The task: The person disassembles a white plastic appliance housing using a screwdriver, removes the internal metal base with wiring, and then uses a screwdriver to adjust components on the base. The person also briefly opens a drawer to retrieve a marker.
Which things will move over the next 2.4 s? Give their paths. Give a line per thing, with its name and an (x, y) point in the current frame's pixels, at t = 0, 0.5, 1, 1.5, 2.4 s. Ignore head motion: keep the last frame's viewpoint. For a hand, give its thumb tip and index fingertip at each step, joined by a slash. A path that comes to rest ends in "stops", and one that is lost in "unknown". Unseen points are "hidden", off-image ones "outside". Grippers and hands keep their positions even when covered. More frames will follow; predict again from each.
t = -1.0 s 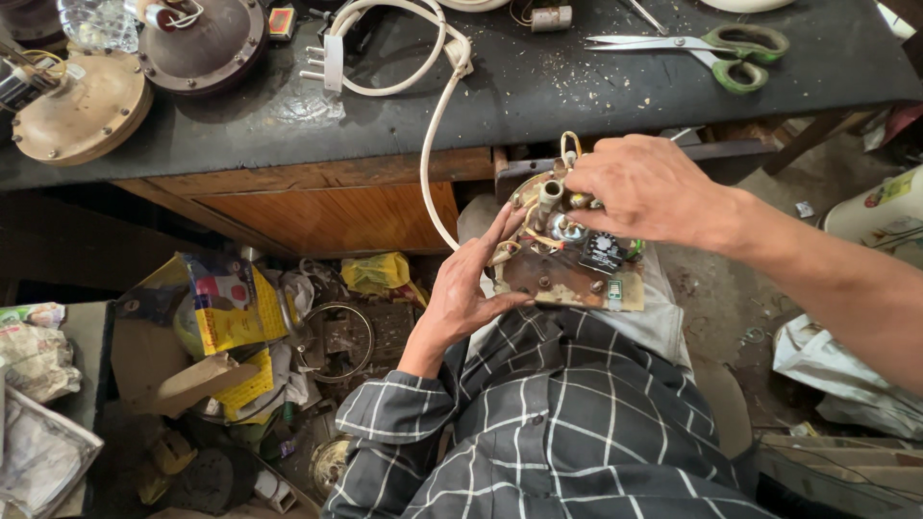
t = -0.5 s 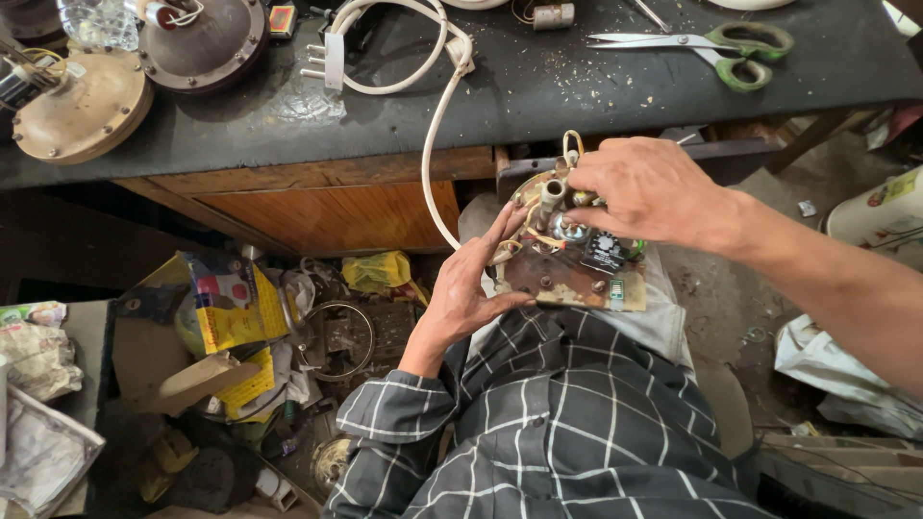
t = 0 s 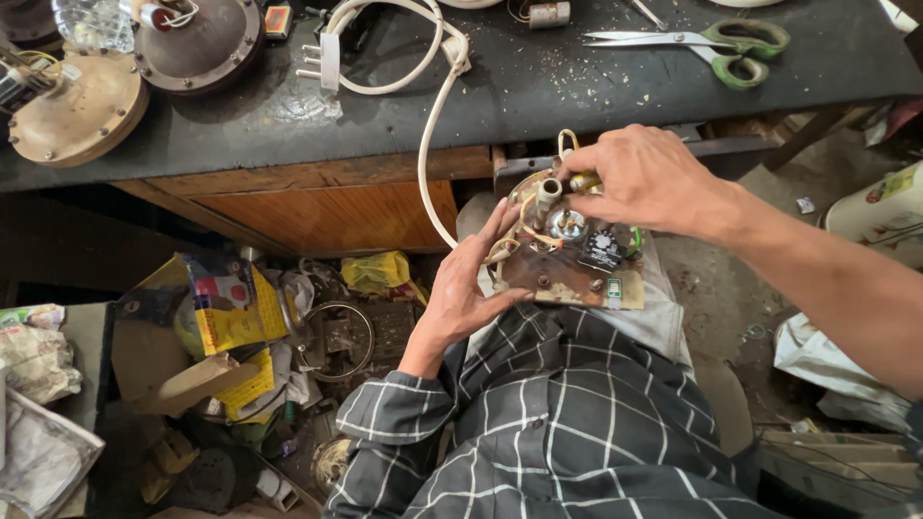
yellow-handled screwdriver: (583, 183) (585, 162) (649, 63) (658, 54) (699, 89)
left hand: (532, 300)/(501, 194) (529, 238)/(494, 176) (506, 205)/(506, 189) (518, 259)/(516, 255) (512, 263)/(519, 248)
right hand: (574, 206)/(568, 178) (569, 189)/(562, 174) (617, 86)/(623, 71) (638, 61)/(647, 54) (664, 91)/(665, 81)

